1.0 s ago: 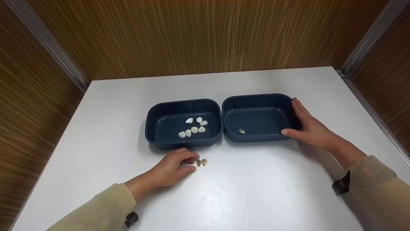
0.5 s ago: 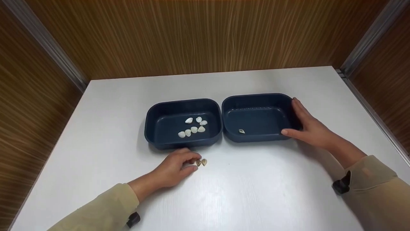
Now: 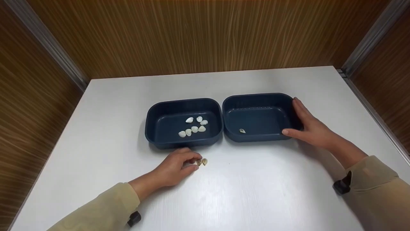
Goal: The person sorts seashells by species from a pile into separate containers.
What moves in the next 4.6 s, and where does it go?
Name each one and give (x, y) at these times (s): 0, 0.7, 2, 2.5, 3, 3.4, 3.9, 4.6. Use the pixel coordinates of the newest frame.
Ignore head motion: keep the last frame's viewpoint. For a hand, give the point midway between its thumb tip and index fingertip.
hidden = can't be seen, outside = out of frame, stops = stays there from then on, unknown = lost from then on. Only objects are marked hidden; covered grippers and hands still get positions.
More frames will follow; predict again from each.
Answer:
small brown seashell: (199, 162) (199, 165) hidden (201, 161) (204, 150) (212, 128) (232, 114) hidden
left hand: (203, 161) (202, 163) (205, 157) (204, 162) (209, 150) (219, 129) (238, 114) (250, 114)

